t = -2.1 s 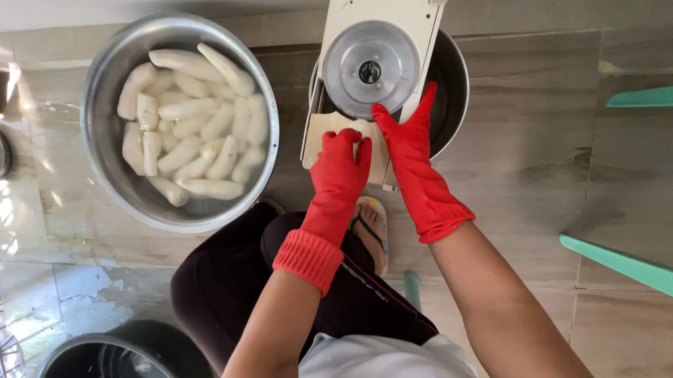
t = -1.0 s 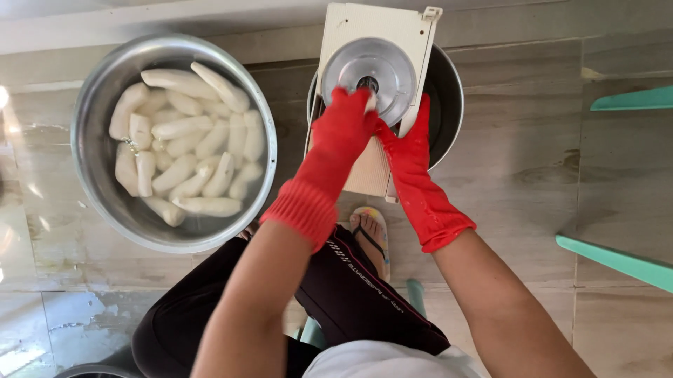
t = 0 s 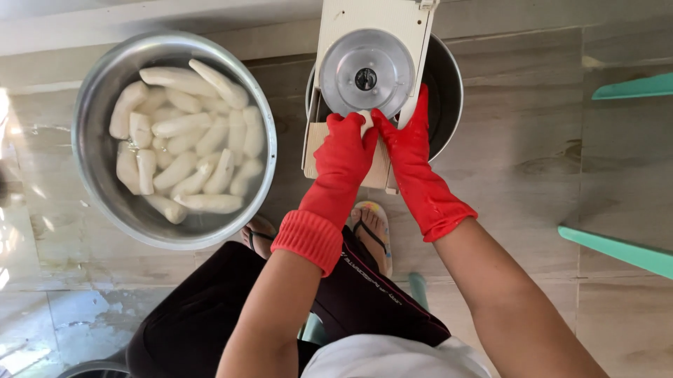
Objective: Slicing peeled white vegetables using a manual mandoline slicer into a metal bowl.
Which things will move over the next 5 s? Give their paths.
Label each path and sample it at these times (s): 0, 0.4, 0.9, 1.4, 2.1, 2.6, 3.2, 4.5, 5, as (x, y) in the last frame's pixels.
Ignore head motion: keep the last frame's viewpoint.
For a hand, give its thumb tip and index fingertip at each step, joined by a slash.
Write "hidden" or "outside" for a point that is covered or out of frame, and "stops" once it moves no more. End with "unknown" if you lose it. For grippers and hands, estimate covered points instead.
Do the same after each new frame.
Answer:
small peeled white vegetable piece: (364, 120) (367, 95) (344, 160) (349, 156) (368, 107) (362, 111) (363, 105) (352, 156) (360, 117)
left hand: (372, 131)/(355, 124) (375, 102)/(359, 99) (353, 163)/(344, 153) (361, 155)/(349, 147) (378, 115)/(365, 113) (372, 118)/(357, 112) (371, 109)/(357, 104) (364, 150)/(354, 150) (369, 122)/(356, 125)

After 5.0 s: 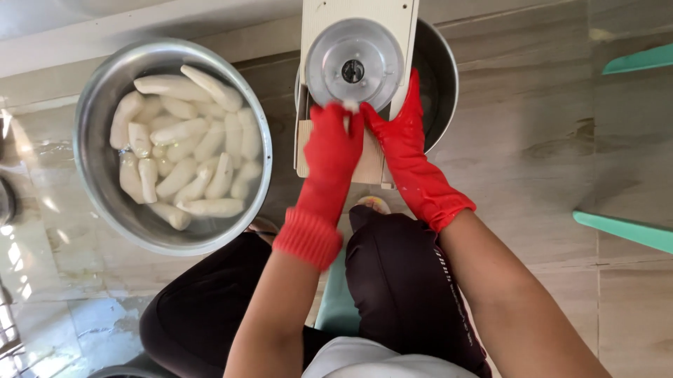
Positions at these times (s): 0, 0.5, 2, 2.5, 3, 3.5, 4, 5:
small peeled white vegetable piece: (350, 107) (355, 81) (348, 120) (343, 153) (351, 109) (358, 80) (357, 75) (358, 89)
left hand: (359, 112)/(347, 116) (362, 85)/(351, 87) (356, 126)/(348, 130) (354, 146)/(346, 147) (357, 118)/(347, 123) (365, 84)/(356, 90) (363, 79)/(354, 82) (343, 73)/(342, 65)
right hand: (362, 105)/(414, 70) (364, 103)/(418, 70) (363, 104)/(413, 68) (363, 106)/(416, 72) (361, 103)/(413, 70) (355, 93)/(409, 58) (361, 101)/(413, 69) (358, 108)/(416, 73)

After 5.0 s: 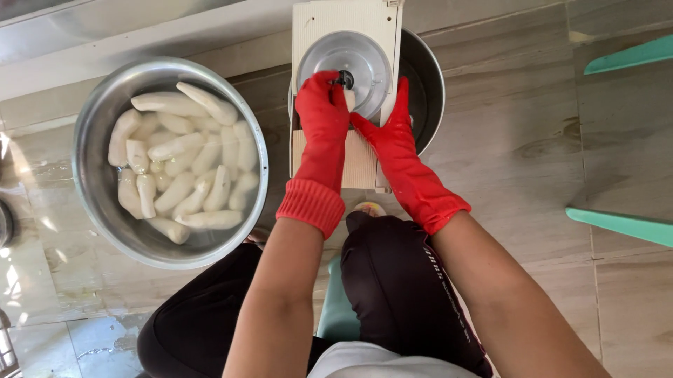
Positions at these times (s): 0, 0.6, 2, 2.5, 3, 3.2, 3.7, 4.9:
small peeled white vegetable piece: (349, 100) (321, 134) hidden (336, 153) (333, 138) hidden hidden hidden
left hand: (335, 85)/(333, 77) (325, 127)/(320, 110) (326, 131)/(327, 116) (347, 141)/(343, 144) (337, 126)/(334, 107) (342, 134)/(350, 114) (329, 144)/(321, 113) (342, 110)/(343, 81)
right hand: (350, 118)/(404, 82) (348, 113)/(402, 79) (351, 116)/(400, 78) (353, 116)/(402, 81) (352, 115)/(399, 77) (351, 113)/(398, 78) (351, 116)/(401, 78) (344, 104)/(396, 72)

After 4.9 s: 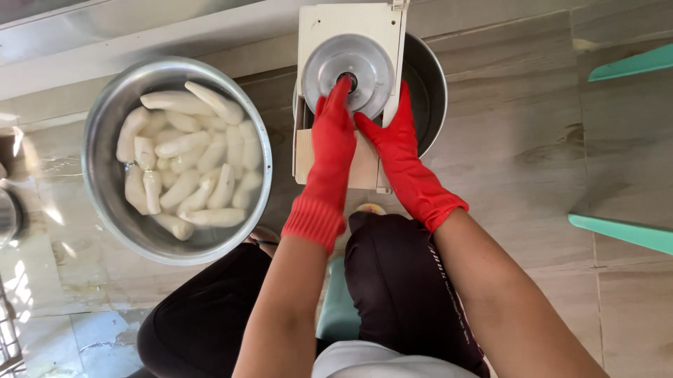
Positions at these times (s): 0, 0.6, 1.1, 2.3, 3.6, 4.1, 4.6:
left hand: (346, 111)/(347, 83) (350, 109)/(353, 77) (348, 118)/(352, 89) (355, 136)/(362, 112) (328, 76)/(330, 53) (345, 143)/(359, 115) (354, 105)/(362, 79)
right hand: (348, 104)/(400, 75) (354, 108)/(402, 82) (353, 108)/(404, 82) (355, 112)/(403, 83) (359, 115)/(404, 80) (354, 110)/(402, 80) (352, 109)/(403, 79)

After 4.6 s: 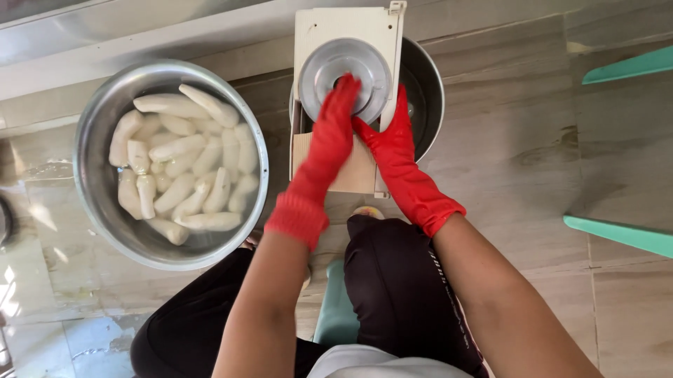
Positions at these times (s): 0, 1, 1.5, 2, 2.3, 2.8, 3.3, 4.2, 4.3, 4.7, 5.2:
left hand: (350, 110)/(358, 85) (341, 101)/(356, 59) (341, 103)/(357, 60) (346, 116)/(364, 83) (329, 114)/(334, 65) (342, 132)/(337, 139) (345, 117)/(336, 95) (331, 118)/(320, 96) (346, 136)/(337, 110) (343, 85)/(332, 61) (345, 83)/(331, 58)

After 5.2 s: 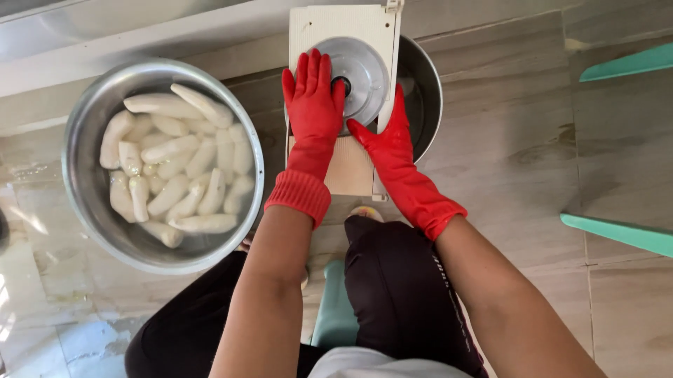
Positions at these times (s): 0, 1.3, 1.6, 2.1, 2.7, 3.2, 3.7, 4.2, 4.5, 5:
small peeled white vegetable piece: hidden hidden hidden hidden hidden hidden hidden (328, 113) (331, 124) (336, 143)
left hand: (339, 82)/(324, 55) (348, 120)/(335, 97) (342, 90)/(328, 65) (347, 103)/(332, 77) (342, 93)/(327, 69) (352, 121)/(339, 98) (348, 135)/(337, 112) (312, 72)/(318, 53) (336, 87)/(321, 57) (311, 105)/(299, 82)

